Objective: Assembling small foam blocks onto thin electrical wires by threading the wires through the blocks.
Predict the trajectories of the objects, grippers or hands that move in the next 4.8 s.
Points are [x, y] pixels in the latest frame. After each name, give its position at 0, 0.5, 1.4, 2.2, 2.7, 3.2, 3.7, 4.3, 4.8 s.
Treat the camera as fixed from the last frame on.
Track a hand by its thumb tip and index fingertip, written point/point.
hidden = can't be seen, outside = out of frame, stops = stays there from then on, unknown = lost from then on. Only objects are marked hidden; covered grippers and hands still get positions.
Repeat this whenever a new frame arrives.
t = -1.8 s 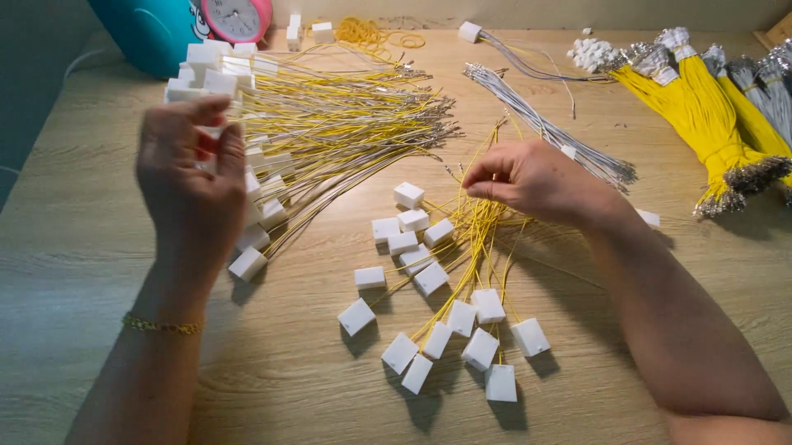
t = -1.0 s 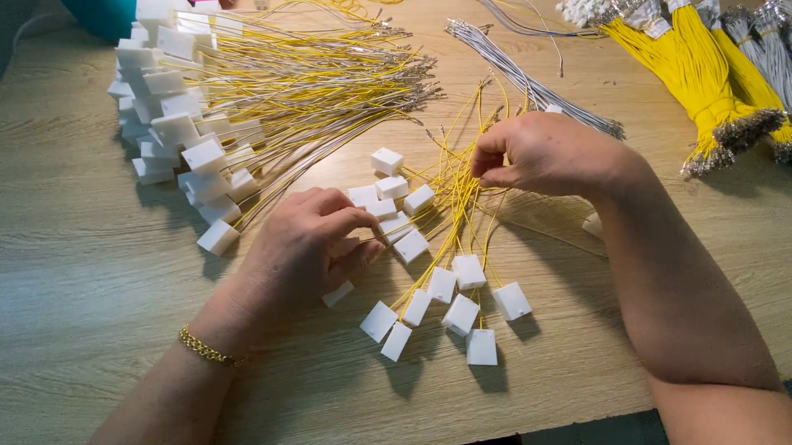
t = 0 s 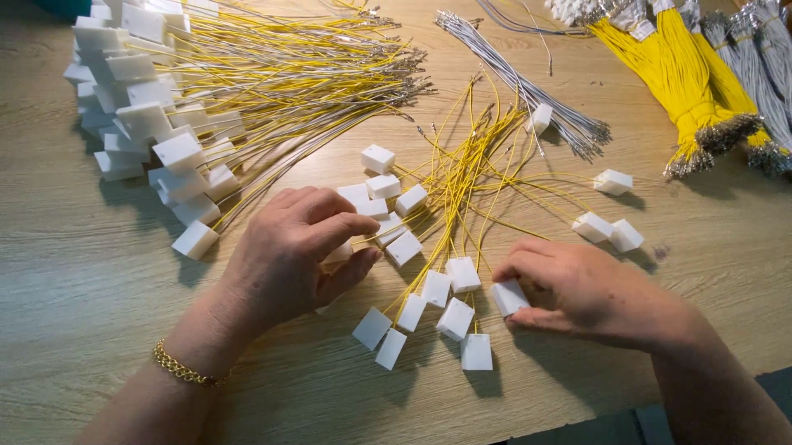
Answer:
white block with yellow wire: [509, 297] [387, 200] [276, 155] [292, 160] [296, 166] [300, 165] [295, 181] [297, 171] [301, 173]
gray wire with metal tips: hidden hidden hidden hidden outside [317, 130] [306, 160] [316, 150] [331, 153]
left hand: [379, 247]/[373, 230] [363, 238]/[370, 168] [257, 156]/[276, 137] [277, 162]/[290, 138] [281, 169]/[296, 147] [292, 165]/[300, 143] [282, 161]/[299, 156] [274, 164]/[291, 148] [276, 167]/[294, 153]
right hand: [508, 322]/[498, 288] [387, 242]/[401, 192] [425, 88]/[415, 93] [483, 34]/[484, 45] outside [329, 128]/[318, 124] [319, 162]/[308, 162] [332, 151]/[330, 152] [351, 154]/[350, 156]

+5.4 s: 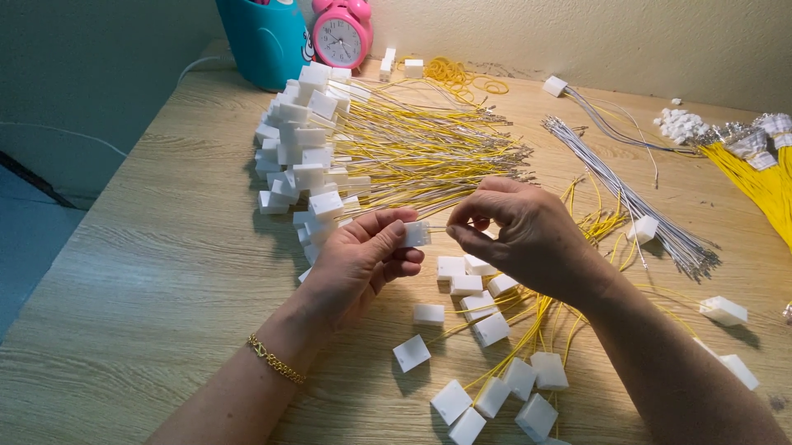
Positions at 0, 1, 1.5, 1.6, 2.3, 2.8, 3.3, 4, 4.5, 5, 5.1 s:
white block with yellow wire: [416, 234] [418, 236] [417, 233] [413, 229] [305, 146] [319, 148] stops
gray wire with metal tips: [441, 226] [436, 226] [433, 223] [431, 222] [408, 149] hidden hidden hidden hidden hidden hidden
left hand: [399, 222]/[414, 216] [406, 224]/[418, 219] [403, 220]/[415, 214] [400, 218]/[412, 210] [300, 141]/[304, 130] [306, 139]/[300, 122] [308, 148]/[308, 127] [536, 378]/[550, 362] [556, 376]/[554, 367] [522, 351]/[542, 307] [519, 350]/[539, 303]
right hand: [453, 231]/[450, 233] [444, 223]/[447, 228] [439, 220]/[438, 224] [443, 219]/[437, 226] [504, 160]/[503, 168] [498, 175]/[496, 160] [562, 284]/[559, 279] [577, 365]/[569, 356] [586, 388]/[584, 369] [592, 444]/[586, 424] outside

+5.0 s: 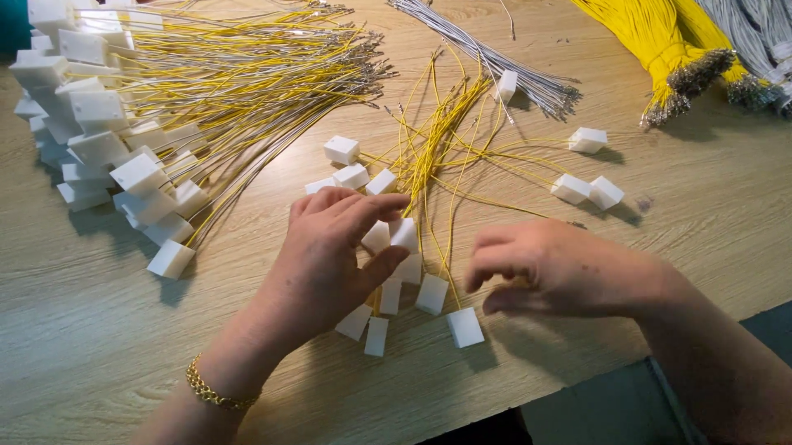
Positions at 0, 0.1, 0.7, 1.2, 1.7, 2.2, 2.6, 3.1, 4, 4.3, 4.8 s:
white block with yellow wire: [432, 294] [432, 294] [427, 295] [434, 243] [336, 148] [288, 151] [291, 157] [250, 142] [205, 172] [209, 174] [177, 166]
left hand: [403, 255]/[405, 205] [400, 255]/[402, 202] [406, 270]/[411, 217] [403, 258]/[409, 207] [294, 157]/[310, 136] [258, 145]/[281, 131] [265, 149]/[278, 130] [221, 152]/[221, 100] [194, 188]/[193, 148] [196, 192]/[194, 155] [165, 183]/[159, 143]
right hand: [485, 311]/[476, 297] [475, 343]/[460, 327] [445, 298]/[440, 281] [443, 220]/[438, 212] [354, 127]/[341, 130] [311, 140]/[304, 140] [356, 158]/[353, 168] [367, 147]/[361, 157] [451, 73]/[441, 80] [459, 82]/[450, 87] [442, 87]/[434, 100]

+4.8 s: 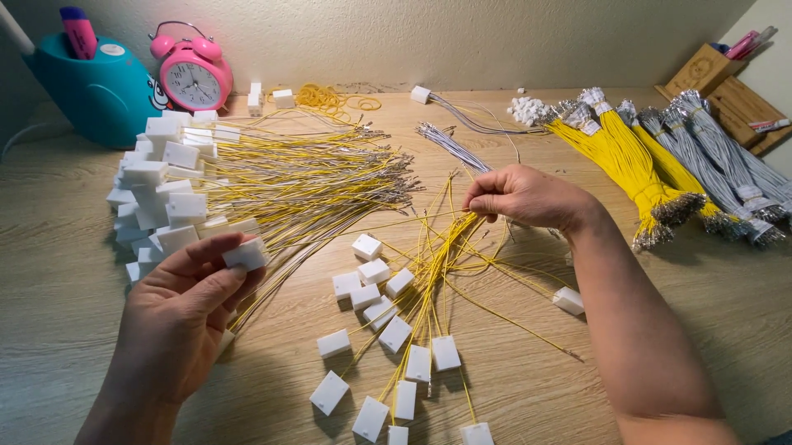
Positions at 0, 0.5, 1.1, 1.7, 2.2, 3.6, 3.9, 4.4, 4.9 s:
white block with yellow wire: [245, 256] [253, 257] [269, 267] [276, 271] [276, 272] [293, 277] [300, 285] stops
gray wire with metal tips: hidden hidden hidden hidden [451, 154] [312, 252] [297, 267] [296, 272] [301, 269]
left hand: [240, 273]/[240, 239] [247, 274]/[245, 241] [260, 286]/[262, 254] [268, 287]/[273, 257] [271, 287]/[275, 257] [278, 266]/[292, 256] [287, 270]/[300, 262] stops
right hand: [471, 207]/[463, 215] [467, 202]/[462, 207] [467, 137]/[473, 144] [450, 149]/[461, 153] [450, 155]/[463, 156] [329, 250]/[321, 245] [307, 266]/[294, 264] [301, 266]/[298, 265] [310, 261]/[307, 260]

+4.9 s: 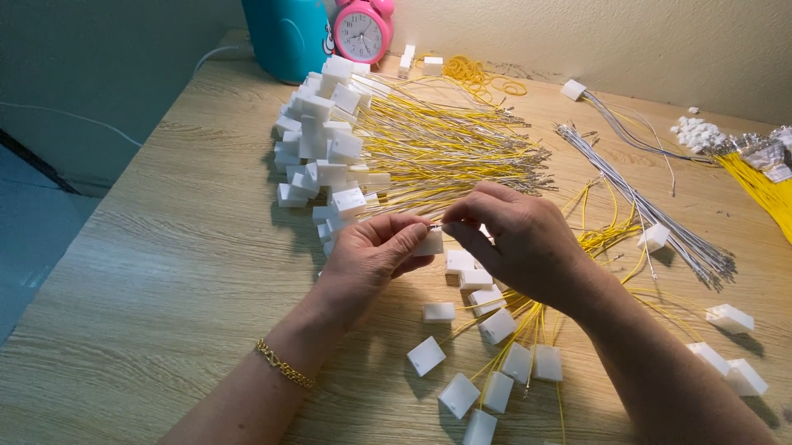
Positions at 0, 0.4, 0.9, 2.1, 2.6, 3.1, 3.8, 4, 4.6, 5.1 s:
gray wire with metal tips: [438, 226] [457, 223] [457, 218] [465, 225] [457, 229] [450, 225] [448, 225] [451, 225] [448, 228] [459, 229]
left hand: [420, 227]/[429, 221] [412, 231]/[423, 209] [419, 240]/[425, 209] [419, 239]/[428, 212] [424, 242]/[432, 218] [424, 239]/[431, 215] [422, 241]/[429, 213] [423, 241]/[429, 215] [424, 244]/[429, 214] [441, 244]/[442, 213]
right hand: [449, 221]/[446, 220] [473, 215]/[471, 225] [472, 211]/[470, 221] [481, 230]/[483, 229] [467, 231]/[468, 238] [456, 228]/[460, 229] [456, 229]/[457, 231] [457, 227]/[461, 231] [450, 225]/[462, 230] [466, 226]/[472, 229]

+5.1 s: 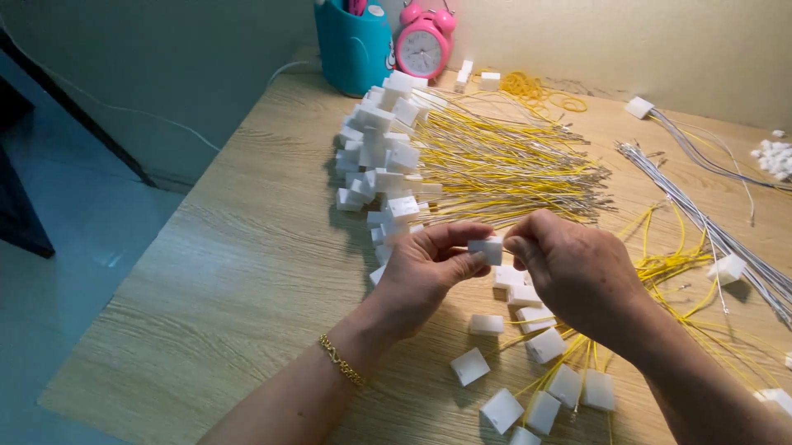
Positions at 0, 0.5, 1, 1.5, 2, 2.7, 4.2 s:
white block with yellow wire: [485, 251] [423, 164] [397, 87] hidden hidden hidden hidden
white block with yellow wire: outside outside outside outside outside [690, 369] [478, 220]
gray wire with metal tips: [506, 242] [506, 182] [489, 129] hidden hidden hidden hidden
left hand: [486, 255]/[489, 225] [423, 169]/[428, 137] [402, 87]/[401, 69] [433, 137]/[443, 100] [523, 310]/[552, 286] [616, 423]/[634, 359] [463, 224]/[473, 191]
right hand: [513, 240]/[519, 243] [577, 202]/[561, 200] [580, 176]/[573, 170] [621, 233]/[618, 233] [617, 349]/[601, 335] [759, 323]/[762, 315] [621, 219]/[618, 215]

